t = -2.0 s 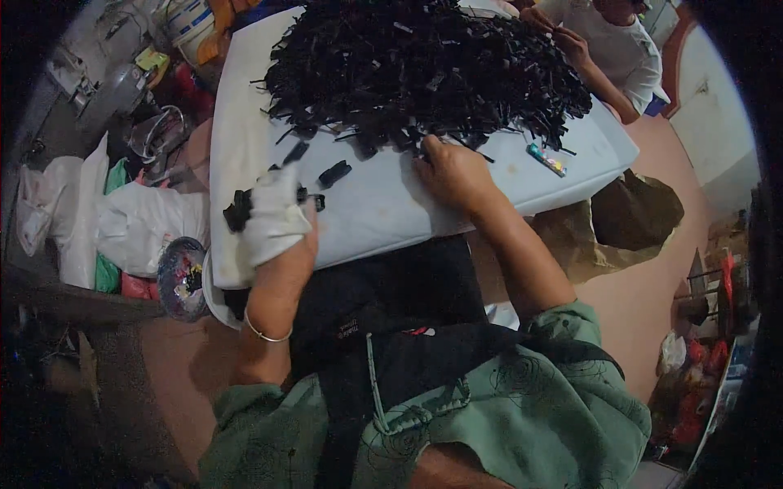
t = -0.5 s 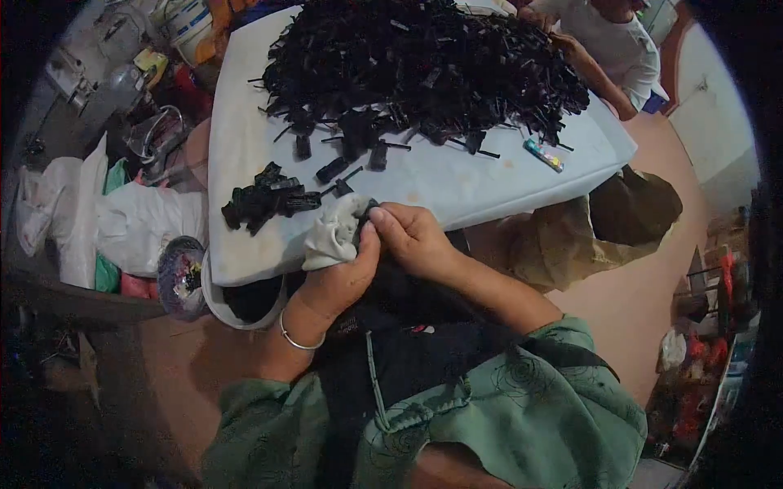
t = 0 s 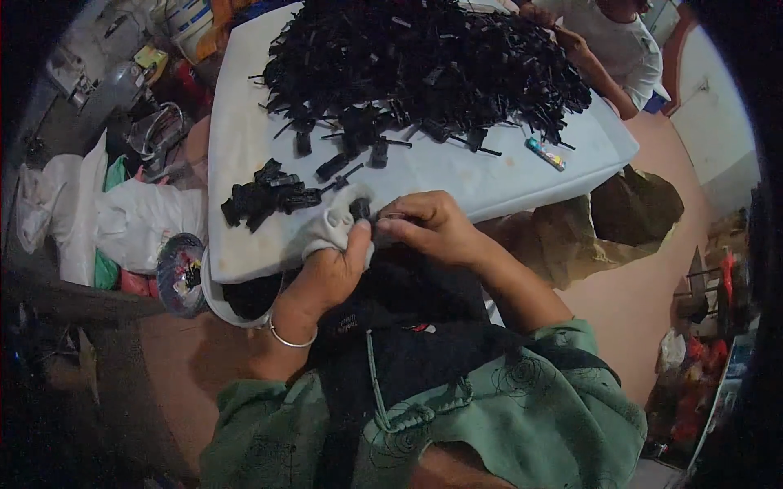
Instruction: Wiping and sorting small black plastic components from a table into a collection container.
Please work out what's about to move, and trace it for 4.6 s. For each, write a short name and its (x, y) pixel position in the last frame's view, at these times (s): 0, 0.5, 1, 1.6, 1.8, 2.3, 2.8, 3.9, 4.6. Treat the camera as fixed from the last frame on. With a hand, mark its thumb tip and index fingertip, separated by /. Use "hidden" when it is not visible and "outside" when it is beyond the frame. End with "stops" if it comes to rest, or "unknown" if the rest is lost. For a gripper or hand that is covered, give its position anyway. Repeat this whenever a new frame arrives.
white cloth: (333, 226) (334, 232) (270, 209) (330, 220) (337, 224) (335, 230) (331, 220) (297, 214) (342, 217)
black plastic part: (360, 209) (362, 218) (296, 184) hidden hidden hidden hidden hidden hidden
black plastic part: (340, 183) (340, 183) (349, 189) (371, 208) (379, 202) (371, 208) (359, 207) hidden hidden
black plastic part: (378, 153) (378, 153) (378, 153) (378, 153) (378, 153) (378, 153) (378, 153) (382, 149) (383, 198)
left hand: (358, 219)/(360, 198) (363, 235)/(365, 214) (302, 194)/(294, 167) (364, 214)/(369, 203) (371, 220)/(373, 206) (374, 225)/(365, 201) (358, 219)/(358, 195) (331, 203)/(324, 173) (379, 212)/(378, 191)
right hand: (385, 226)/(383, 218) (370, 225)/(378, 241) (357, 210)/(372, 188) (382, 237)/(380, 217) (376, 212)/(391, 213) (376, 215)/(380, 227) (381, 232)/(383, 231) (386, 176)/(389, 161) (387, 212)/(399, 207)

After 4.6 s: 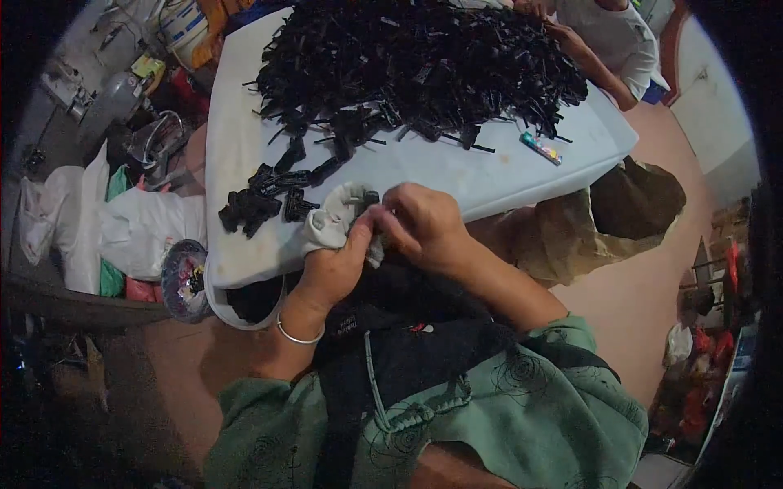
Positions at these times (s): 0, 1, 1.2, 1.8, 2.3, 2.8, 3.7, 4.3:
white cloth: (334, 220) (333, 236) (332, 240) (314, 217) (329, 223) (325, 224) (341, 199) (336, 219)
black plastic part: (371, 200) (362, 214) (360, 219) hidden hidden hidden hidden hidden
black plastic part: (310, 209) (310, 209) (310, 209) (341, 203) (356, 211) (346, 211) hidden hidden
black plastic part: hidden hidden hidden hidden hidden hidden (389, 174) (376, 202)
left hand: (370, 213)/(369, 193) (365, 230)/(359, 205) (363, 232)/(358, 206) (355, 215)/(344, 191) (357, 227)/(362, 209) (352, 229)/(354, 216) (380, 193)/(375, 171) (377, 220)/(371, 204)
right hand: (377, 214)/(390, 208) (366, 216)/(371, 238) (364, 217)/(369, 239) (375, 219)/(379, 219) (370, 217)/(379, 229) (356, 215)/(363, 232) (415, 214)/(415, 202) (383, 211)/(390, 223)

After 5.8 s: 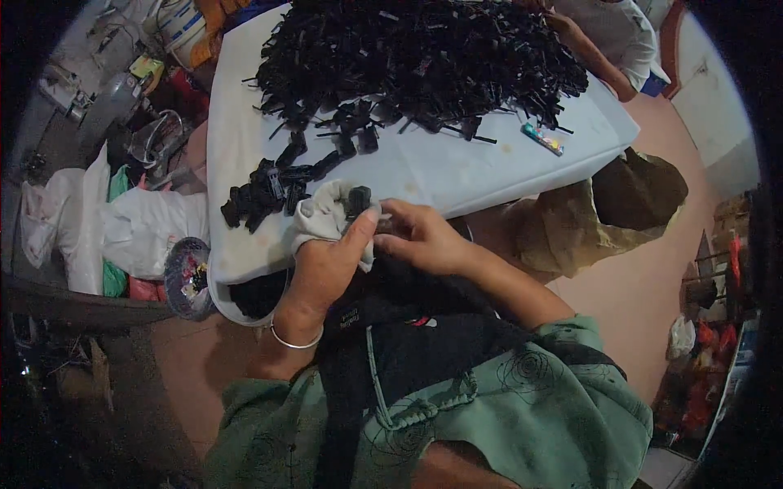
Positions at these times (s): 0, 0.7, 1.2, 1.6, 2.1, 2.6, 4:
white cloth: (324, 214) (342, 227) (347, 233) (263, 202) (356, 207) (356, 219) (340, 223)
black plastic part: (358, 200) (367, 219) (376, 222) hidden hidden hidden hidden
black plastic part: (469, 128) (469, 128) (469, 128) (463, 130) (401, 198) (390, 209) (375, 204)
left hand: (370, 214)/(367, 200) (376, 232)/(387, 210) (371, 234)/(375, 209) (294, 186)/(288, 156) (392, 211)/(391, 196) (398, 225)/(397, 201) (377, 217)/(371, 198)
right hand: (380, 232)/(377, 224) (386, 230)/(388, 221) (387, 218)/(393, 233) (475, 154)/(481, 151) (408, 235)/(405, 223) (397, 202)/(413, 203) (387, 211)/(388, 234)

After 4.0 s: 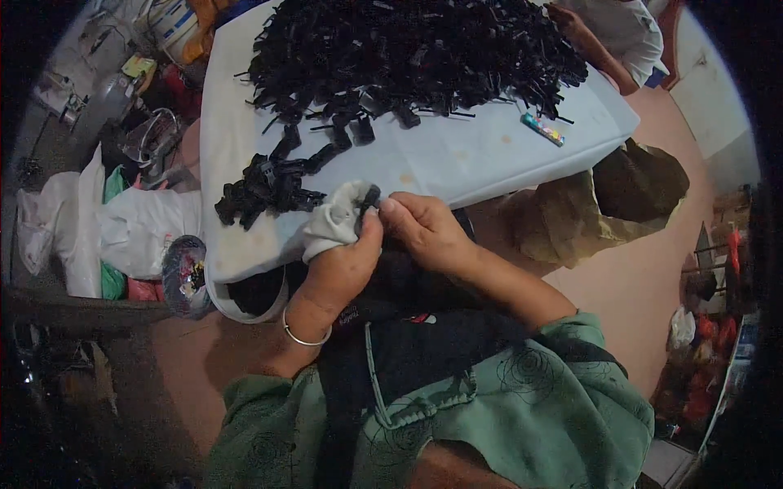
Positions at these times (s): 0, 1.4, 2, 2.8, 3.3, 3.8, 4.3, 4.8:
white cloth: (335, 219) (336, 241) (326, 235) (328, 242) (329, 244) (316, 222) (336, 231) (326, 230)
black plastic part: (369, 199) (383, 218) (375, 213) (378, 219) (370, 214) (344, 206) (367, 220) (358, 220)
left hand: (372, 212)/(366, 193) (379, 235)/(374, 214) (365, 225)/(368, 215) (371, 235)/(364, 214) (365, 233)/(359, 206) (345, 220)/(341, 193) (372, 243)/(378, 205) (363, 234)/(364, 207)
right hand: (383, 205)/(385, 229) (386, 225)/(388, 245) (389, 220)/(392, 244) (378, 233)/(381, 244) (368, 225)/(366, 245) (390, 239)/(384, 223) (378, 232)/(388, 221) (373, 223)/(390, 235)

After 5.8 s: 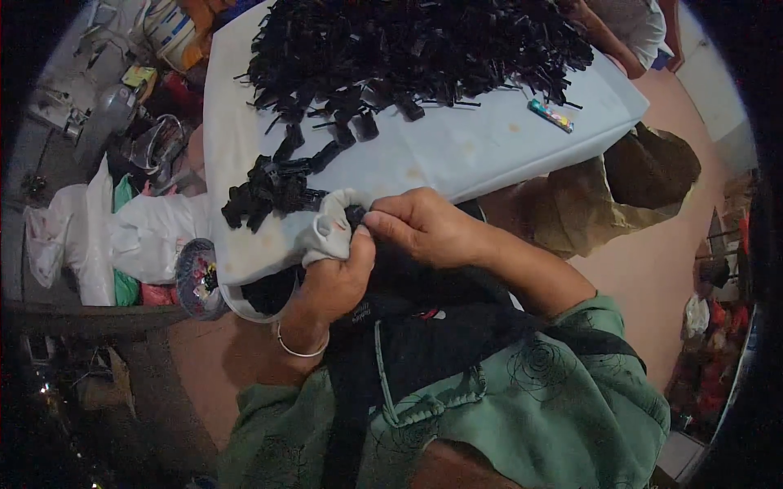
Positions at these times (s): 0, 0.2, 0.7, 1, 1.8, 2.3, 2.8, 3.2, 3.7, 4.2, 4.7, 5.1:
white cloth: (329, 226) (325, 224) (227, 199) (258, 227) (245, 205) (215, 185) (293, 149) (278, 177) (224, 268) (238, 322) (333, 312) (300, 284)
white plastic bucket: (262, 295) (262, 295) (262, 295) (262, 295) (262, 295) (262, 295) (262, 295) (262, 295) (262, 295) (262, 295) (262, 295) (246, 302)
small heap of black plastic parts: (269, 192) (269, 192) (269, 192) (269, 192) (211, 240) hidden hidden hidden hidden hidden hidden hidden
few black plastic parts: hidden hidden (292, 147) (292, 147) (292, 147) (292, 147) (336, 152) hidden hidden hidden hidden hidden
left hand: (358, 228)/(360, 201) (356, 228)/(354, 200) (257, 177)/(245, 145) (288, 202)/(287, 187) (274, 190)/(268, 184) (254, 166)/(229, 147) (328, 129)/(315, 129) (300, 163)/(295, 165) (231, 262)/(228, 260) (261, 307)/(255, 298) (342, 308)/(340, 309) (311, 281)/(308, 279)
right hand: (370, 222)/(383, 232) (355, 216)/(365, 230) (379, 137)/(386, 124) (368, 153)/(375, 135) (373, 141)/(383, 127) (371, 135)/(386, 126) (374, 127)/(388, 119) (378, 117)/(394, 105) (381, 117)/(394, 104) (363, 121)/(379, 106) (387, 139)/(387, 128) (407, 133)/(407, 126)

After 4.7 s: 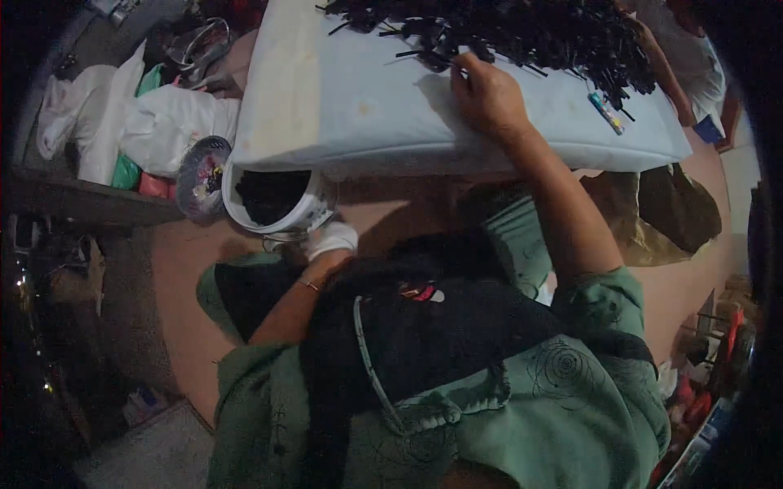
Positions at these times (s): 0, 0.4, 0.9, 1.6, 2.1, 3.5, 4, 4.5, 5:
white cloth: (330, 240) (306, 202) (361, 222) (314, 194) hidden (360, 188) (333, 201) (383, 225) (393, 258)
white plastic bucket: (276, 196) (276, 185) (323, 226) (379, 222) (395, 207) (439, 208) (429, 199) (436, 196) (434, 224)
left hand: (340, 238)/(338, 239) (318, 203)/(315, 201) (389, 228)/(378, 222) (333, 200)/(317, 203) (363, 172)/(366, 160) (382, 187)/(374, 194) (365, 201)/(344, 192) (402, 239)/(404, 227) (407, 257)/(397, 251)
right hand: (456, 75)/(459, 66) (475, 78)/(477, 72) (470, 76)/(474, 69) (463, 75)/(470, 71) (466, 84)/(473, 75) (495, 221)/(497, 216) (484, 218)/(486, 218) (470, 222)/(469, 217) (447, 283)/(446, 281)

